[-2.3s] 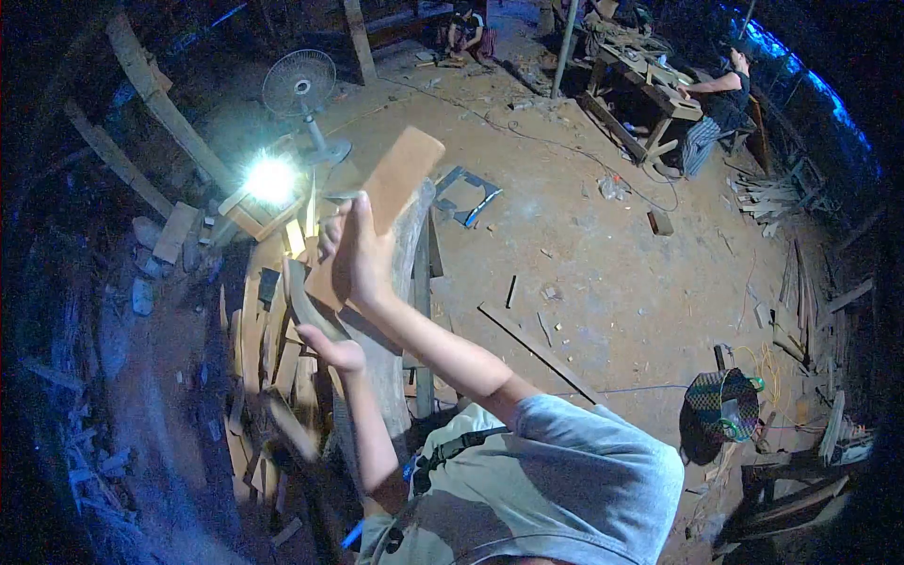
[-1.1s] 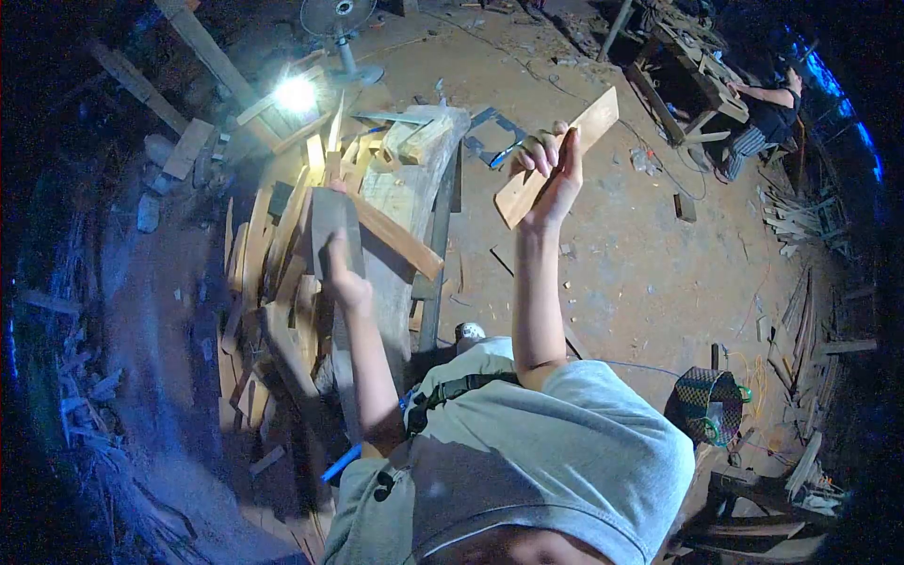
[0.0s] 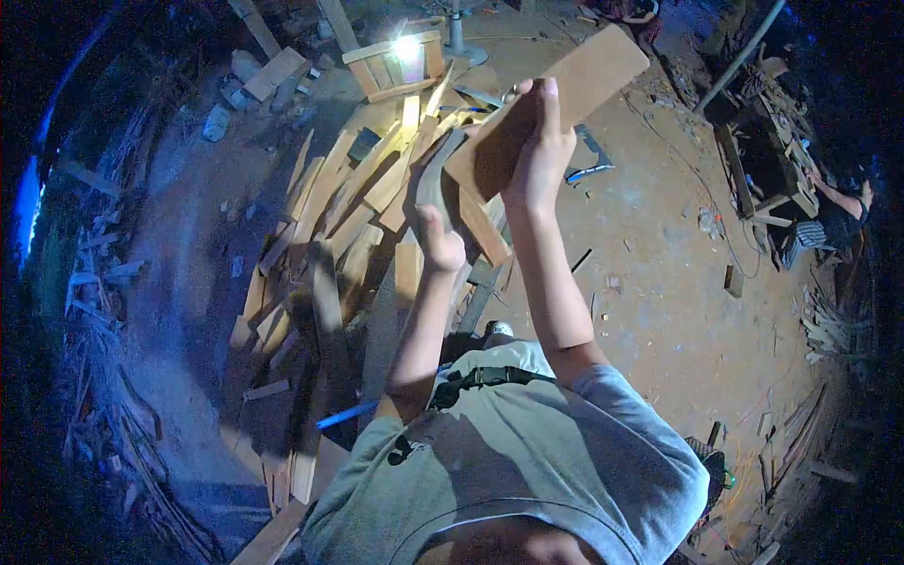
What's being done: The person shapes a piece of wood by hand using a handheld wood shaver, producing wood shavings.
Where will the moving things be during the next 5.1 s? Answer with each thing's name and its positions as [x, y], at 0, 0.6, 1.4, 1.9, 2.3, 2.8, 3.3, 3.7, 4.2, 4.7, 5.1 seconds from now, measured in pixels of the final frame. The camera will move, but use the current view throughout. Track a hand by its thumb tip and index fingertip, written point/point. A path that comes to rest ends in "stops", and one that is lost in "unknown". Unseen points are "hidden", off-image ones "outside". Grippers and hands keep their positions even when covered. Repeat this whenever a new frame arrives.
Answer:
flat light-brown wooden slat: [545, 113] [536, 136] [536, 172] [501, 134] [509, 121] [560, 131] [555, 160] [586, 177] [559, 203] [540, 195] [514, 235]
grey sandpaper sheet: [435, 178] [420, 207] [383, 210] [411, 214] [414, 223] [379, 203] [429, 180] [419, 167] [419, 175] [413, 192] [388, 204]
left hand: [410, 213]/[417, 162] [375, 260]/[378, 174] [388, 262]/[403, 177] [375, 255]/[381, 196] [402, 269]/[414, 194] [326, 243]/[367, 158] [404, 219]/[417, 143] [387, 202]/[415, 127] [446, 178]/[422, 129] [418, 191]/[419, 142] [403, 203]/[406, 148]
right hand: [550, 92]/[530, 92] [557, 103]/[529, 99] [559, 150]/[511, 153] [503, 104]/[481, 109] [518, 90]/[494, 84] [576, 101]/[546, 95] [570, 138]/[535, 137] [584, 152]/[543, 152] [554, 185]/[535, 169] [558, 183]/[532, 149] [514, 258]/[505, 198]

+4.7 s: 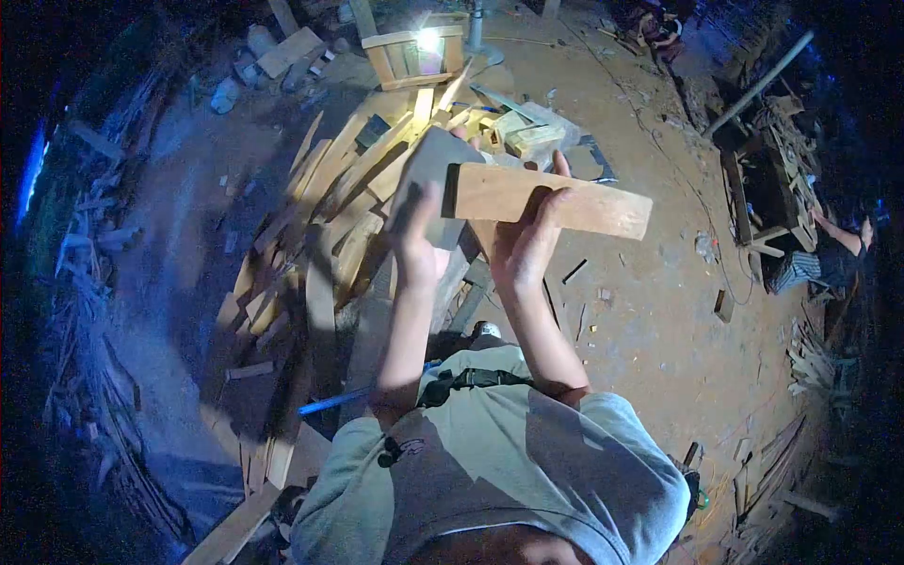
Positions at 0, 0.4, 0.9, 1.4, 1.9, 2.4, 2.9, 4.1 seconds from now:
flat light-brown wooden slat: [554, 202] [526, 238] [511, 264] [519, 194] [566, 160] [538, 157] [540, 130] [535, 117]
grey sandpaper sheet: [431, 184] [404, 193] [419, 195] [408, 199] [412, 217] [416, 174] [419, 181] [428, 160]
left hand: [438, 183]/[441, 135] [421, 194]/[429, 139] [449, 208]/[462, 164] [438, 198]/[425, 148] [428, 214]/[402, 163] [419, 209]/[407, 150] [444, 224]/[410, 179] [407, 203]/[421, 135]
right hand: [574, 193]/[551, 156] [522, 261]/[518, 201] [556, 307]/[515, 294] [575, 235]/[541, 214] [604, 147]/[570, 115] [574, 124]/[536, 119] [586, 114]/[546, 101] [564, 88]/[523, 88]

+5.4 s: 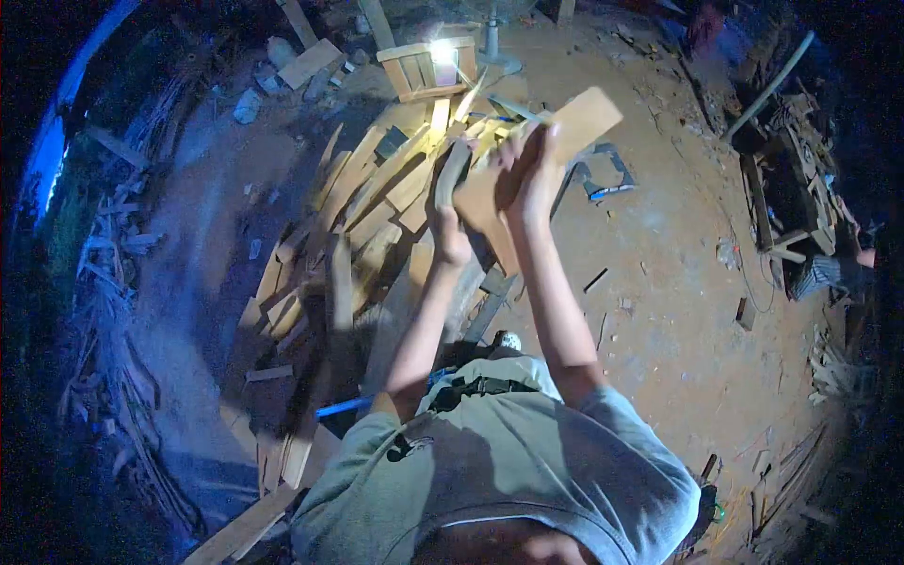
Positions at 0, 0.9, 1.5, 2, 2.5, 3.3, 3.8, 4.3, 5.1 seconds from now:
flat light-brown wooden slat: [537, 155] [544, 155] [552, 154] [527, 171] [536, 161] [525, 204] [530, 169] [539, 155] [548, 187]
grey sandpaper sheet: [451, 181] [452, 195] [458, 195] [439, 187] [444, 190] [459, 219] [462, 159] [462, 181] [438, 204]
left hand: [434, 206]/[455, 154] [436, 219]/[443, 166] [415, 222]/[438, 178] [417, 215]/[453, 156] [420, 214]/[441, 171] [438, 213]/[458, 195] [448, 177]/[462, 153] [469, 203]/[471, 146] [392, 225]/[434, 164]
right hand: [558, 120]/[534, 124] [561, 125]/[536, 124] [572, 127]/[544, 123] [554, 132]/[527, 137] [547, 135]/[526, 143] [532, 187]/[520, 192] [546, 136]/[530, 141] [562, 136]/[540, 138] [582, 154]/[554, 155]

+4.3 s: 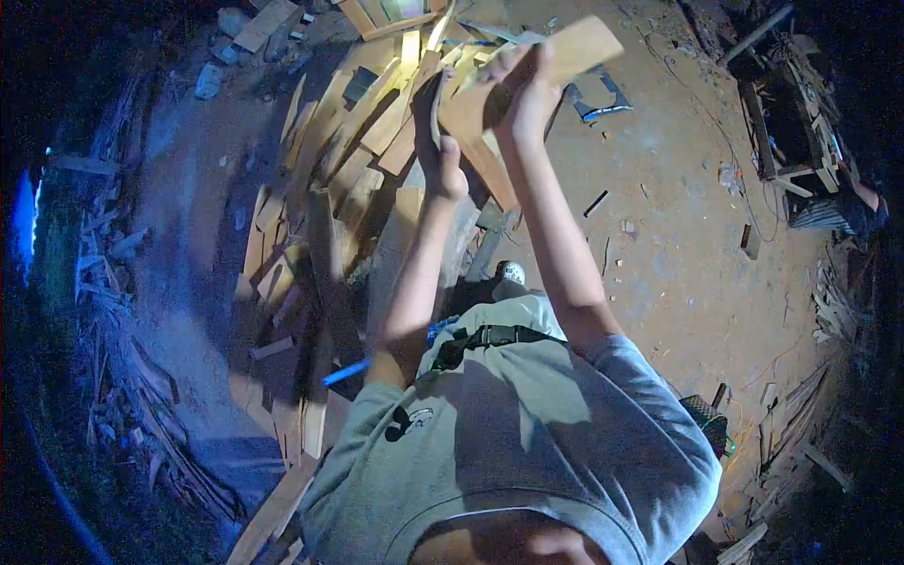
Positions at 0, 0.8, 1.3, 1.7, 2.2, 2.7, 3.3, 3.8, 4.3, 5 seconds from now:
flat light-brown wooden slat: [530, 76] [546, 114] [511, 88] [529, 86] [531, 97] [535, 75] [554, 85] [526, 71] [491, 60] [486, 76]
grey sandpaper sheet: [436, 116] [408, 150] [432, 106] [423, 116] [400, 96] [421, 117] [381, 146] [419, 135] [432, 120] [433, 148]
left hand: [447, 142]/[443, 72] [351, 187]/[398, 101] [405, 141]/[425, 96] [426, 128]/[423, 86] [383, 120]/[400, 78] [404, 133]/[409, 75] [354, 174]/[356, 97] [379, 183]/[401, 116] [416, 167]/[427, 175] [401, 175]/[421, 135]
right hand: [556, 52]/[529, 56] [587, 73]/[552, 75] [532, 47]/[513, 48] [552, 58]/[527, 64] [553, 60]/[523, 65] [566, 57]/[532, 61] [611, 60]/[571, 49] [544, 31]/[505, 38] [482, 26]/[467, 33] [486, 41]/[466, 39]

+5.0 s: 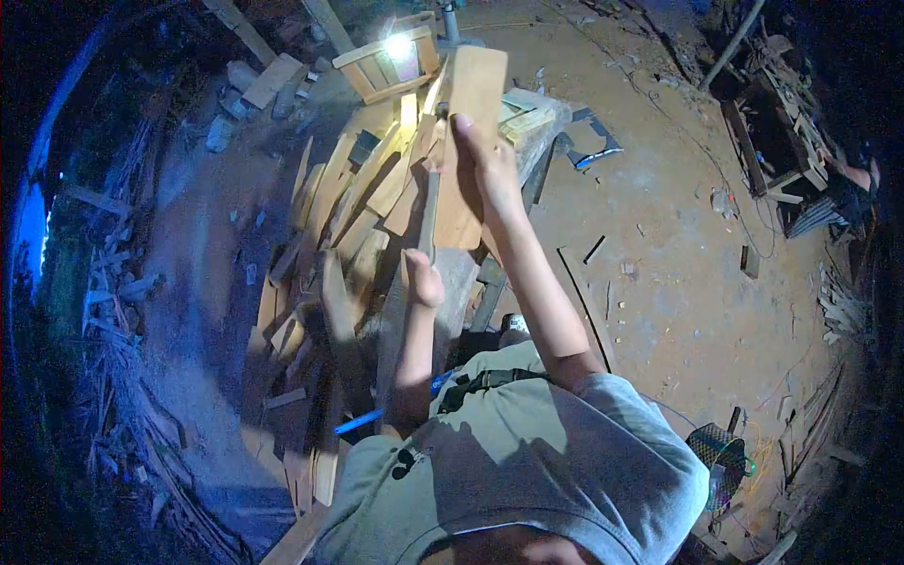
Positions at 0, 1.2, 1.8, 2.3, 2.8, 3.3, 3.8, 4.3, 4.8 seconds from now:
flat light-brown wooden slat: [469, 147] [512, 185] [513, 170] [480, 168] [496, 127] [496, 150] [485, 147] [528, 145] [508, 131]
grey sandpaper sheet: [429, 212] [377, 211] [389, 194] [357, 203] [386, 206] [406, 201] [395, 199] [379, 222] [432, 216]
left hand: [402, 237]/[419, 200] [375, 238]/[370, 168] [367, 232]/[378, 175] [369, 246]/[360, 189] [365, 246]/[371, 195] [375, 249]/[381, 181] [363, 246]/[382, 187] [339, 253]/[362, 178] [393, 255]/[405, 209]
right hand: [467, 116]/[451, 114] [533, 155]/[507, 138] [542, 136]/[515, 119] [524, 133]/[482, 118] [532, 97]/[490, 92] [519, 105]/[482, 107] [496, 108]/[470, 108] [560, 105]/[525, 98] [518, 96]/[491, 94]

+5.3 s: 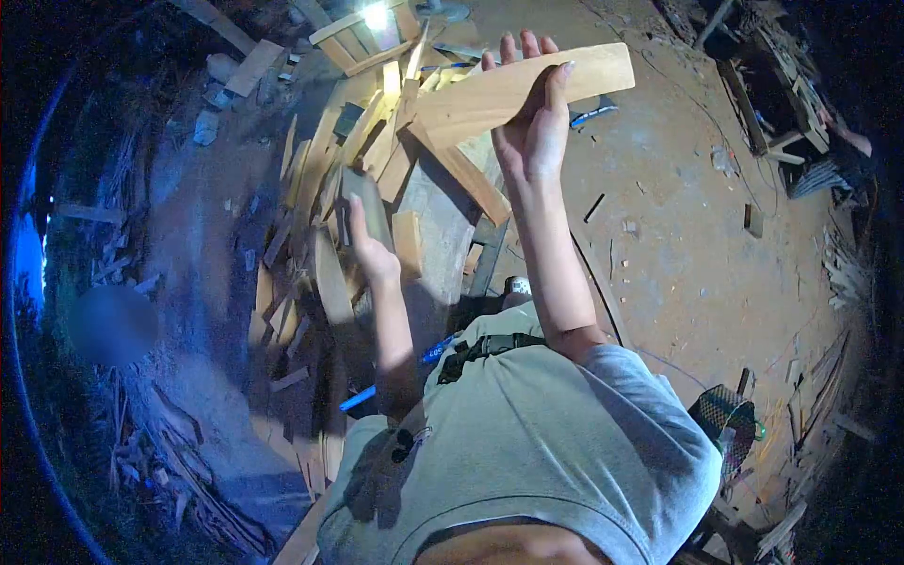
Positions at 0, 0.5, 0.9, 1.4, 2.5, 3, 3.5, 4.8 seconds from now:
flat light-brown wooden slat: [525, 92] [545, 100] [532, 101] [476, 88] [460, 89] [462, 86] [470, 65] [441, 107]
grey sandpaper sheet: [364, 209] [387, 206] [372, 191] [365, 159] [369, 167] [366, 159] [360, 153] [337, 160]
left hand: [351, 196]/[353, 180] [378, 199]/[376, 183] [360, 199]/[356, 165] [376, 193]/[359, 118] [336, 215]/[344, 146] [326, 206]/[351, 144] [332, 194]/[347, 133] [313, 210]/[329, 118]
right hand: [581, 69]/[542, 35] [611, 86]/[578, 47] [584, 76]/[544, 47] [495, 43]/[459, 57] [465, 38]/[435, 58] [478, 45]/[452, 54] [482, 32]/[461, 41] [464, 50]/[428, 74]

